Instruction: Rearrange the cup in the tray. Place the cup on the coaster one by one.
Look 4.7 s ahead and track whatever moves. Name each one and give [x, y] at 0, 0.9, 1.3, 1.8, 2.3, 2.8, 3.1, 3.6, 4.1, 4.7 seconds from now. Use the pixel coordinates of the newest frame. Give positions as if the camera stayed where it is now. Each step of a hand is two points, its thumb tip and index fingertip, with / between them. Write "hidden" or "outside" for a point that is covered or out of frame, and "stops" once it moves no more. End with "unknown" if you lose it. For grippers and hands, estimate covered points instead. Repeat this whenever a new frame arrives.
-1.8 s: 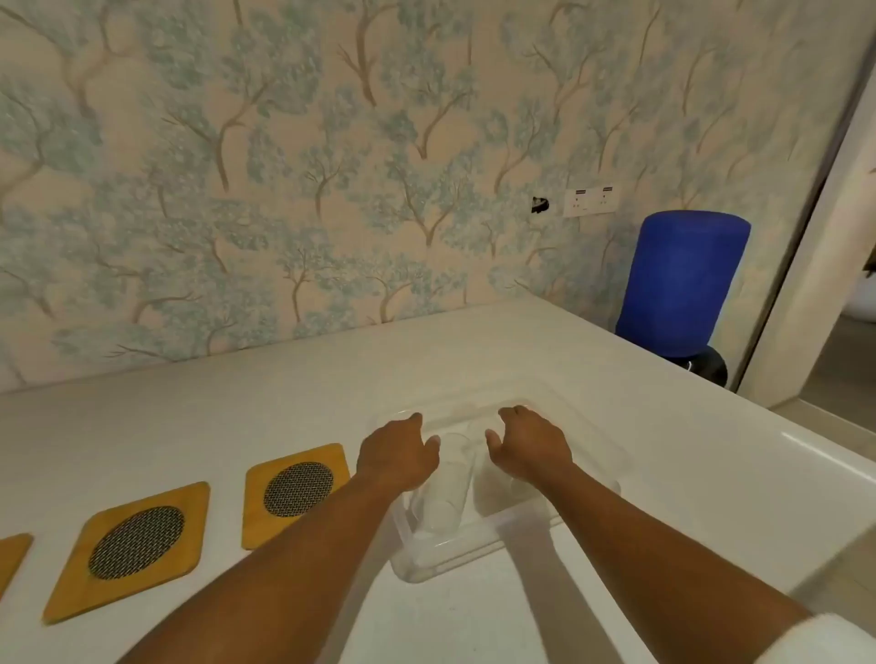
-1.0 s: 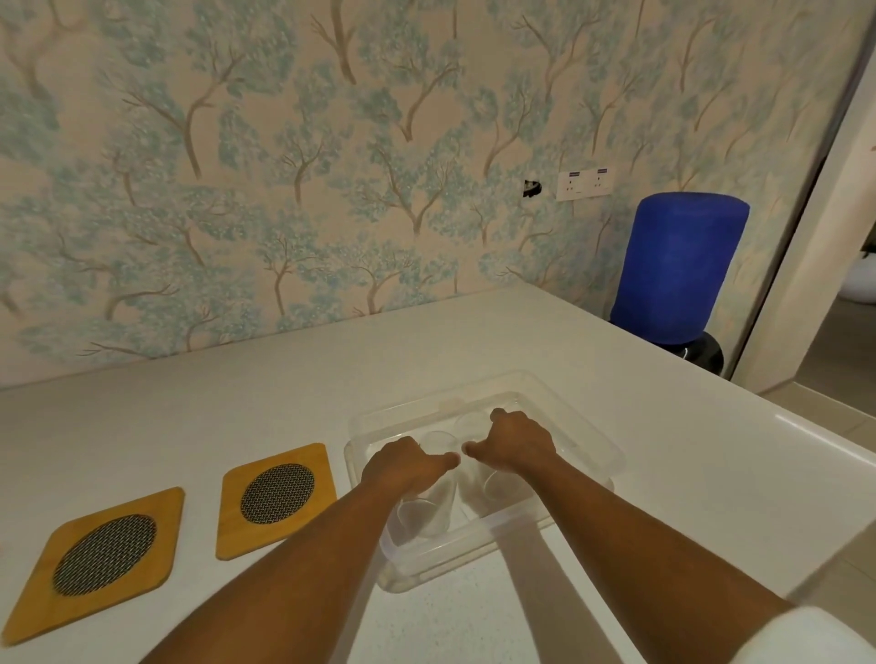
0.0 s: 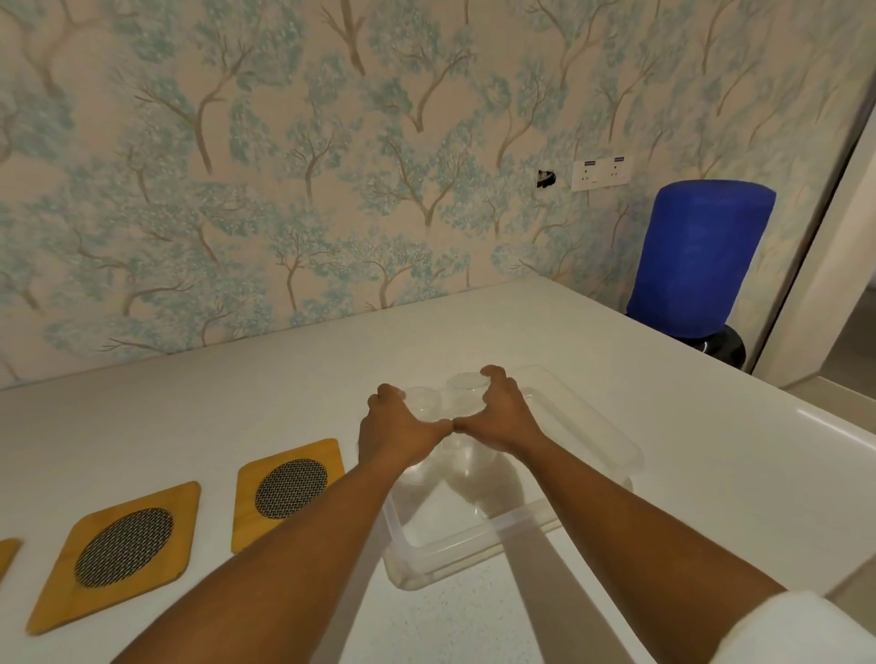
left hand: [457, 421]/[399, 394] [451, 392]/[412, 357] [522, 424]/[520, 415] [541, 439]/[523, 424] [550, 449]/[517, 418] [534, 446]/[511, 405] [520, 420]/[506, 381] [399, 412]/[391, 381] [365, 488]/[345, 453] [382, 529]/[365, 501]
right hand: [449, 425]/[483, 371] [508, 383]/[537, 371] [529, 433]/[558, 406] [528, 421]/[563, 404] [527, 429]/[556, 396] [515, 421]/[562, 382] [523, 373]/[557, 357] [420, 366]/[440, 339] [379, 408]/[418, 368] [385, 432]/[423, 401]

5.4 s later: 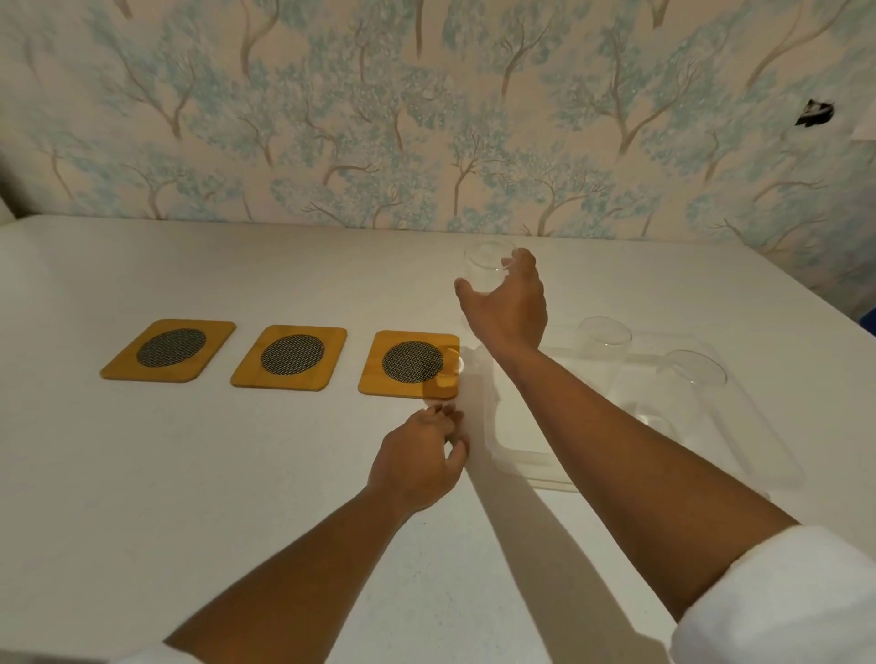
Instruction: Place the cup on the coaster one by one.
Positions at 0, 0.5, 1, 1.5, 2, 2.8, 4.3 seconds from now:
clear glass cup: [483, 292] [402, 315] [398, 333] stops
clear glass cup: [594, 357] [594, 357] [594, 357] [594, 357] [594, 357] [576, 366] [390, 280]
left hand: [466, 439]/[458, 417] [462, 465]/[449, 411] [462, 464]/[449, 410] [461, 463]/[448, 411] [459, 463]/[444, 411] [458, 465]/[446, 413] [257, 437]/[245, 410]
right hand: [457, 279]/[509, 255] [375, 304]/[425, 279] [374, 327]/[424, 302] [369, 329]/[421, 305] [434, 284]/[481, 279] [560, 350]/[624, 338] [360, 267]/[418, 255]

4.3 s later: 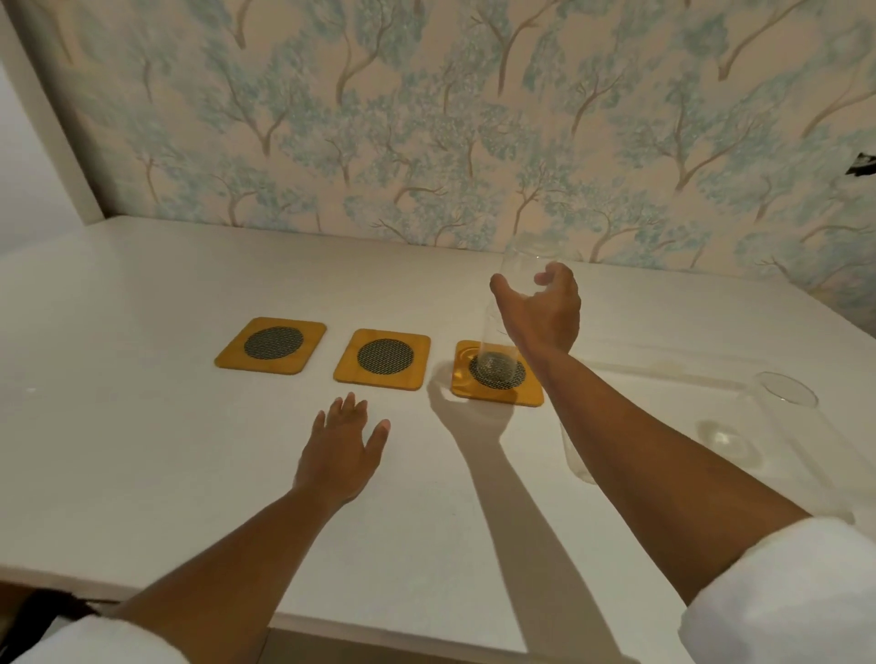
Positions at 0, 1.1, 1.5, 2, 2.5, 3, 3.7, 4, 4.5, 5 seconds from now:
clear glass cup: [524, 288] [388, 316] [382, 323] [378, 329] stops
clear glass cup: [761, 418] [761, 418] [761, 418] [761, 418] [761, 418] [761, 418] [761, 418] [761, 418] [755, 418] [744, 407]
left hand: [382, 422]/[362, 398] [332, 412]/[304, 386] [333, 410]/[305, 385] [333, 411]/[304, 386] [332, 412]/[304, 387] [339, 412]/[311, 390] [469, 426]/[447, 397] [502, 440]/[478, 405] stops
right hand: [498, 275]/[542, 268] [364, 314]/[405, 300] [360, 322]/[400, 307] [355, 332]/[396, 312] [373, 308]/[426, 283] [443, 276]/[492, 252] [617, 301]/[678, 296] [698, 338]/[768, 344] [731, 388]/[808, 418] [724, 394]/[783, 413]

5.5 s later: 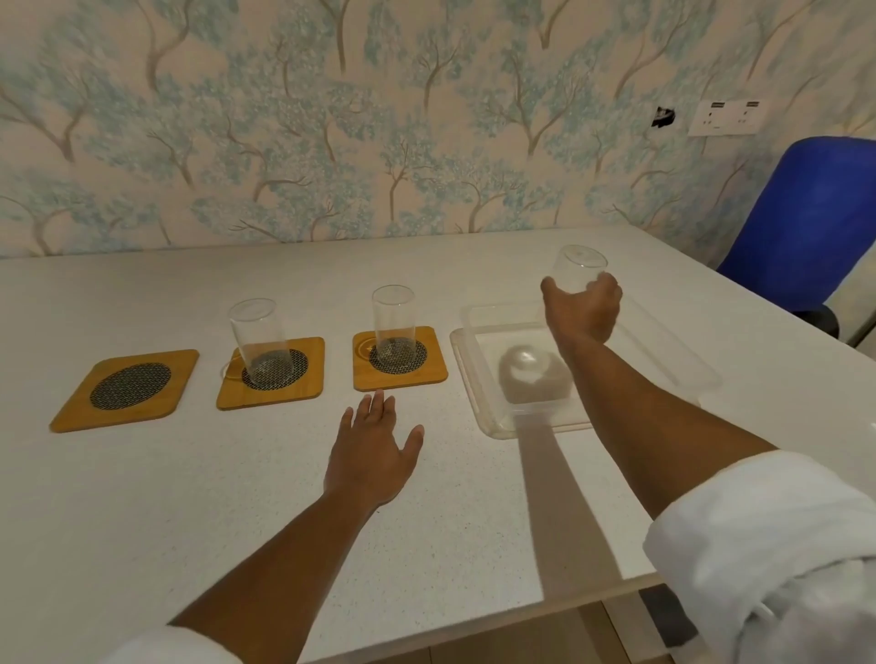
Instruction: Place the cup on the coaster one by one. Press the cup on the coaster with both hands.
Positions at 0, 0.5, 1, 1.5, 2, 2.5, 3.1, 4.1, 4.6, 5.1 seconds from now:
clear glass cup: [572, 292] [462, 253] [321, 263] [202, 290] [127, 319] [104, 341] [105, 350] stops
left hand: [419, 426]/[389, 393] [361, 427]/[332, 400] [267, 441]/[242, 420] [211, 452]/[180, 434] [206, 450]/[174, 427] [210, 445]/[170, 420] [207, 443]/[172, 422] [211, 446]/[170, 424] [215, 448]/[178, 428] [220, 419]/[199, 399]
right hand: [548, 278]/[598, 277] [439, 238]/[487, 230] [295, 248]/[349, 232] [164, 283]/[228, 260] [90, 317]/[154, 293] [69, 347]/[128, 321] [78, 360]/[130, 325] [60, 344]/[135, 308] [112, 330]/[171, 291] [262, 314]/[286, 285]

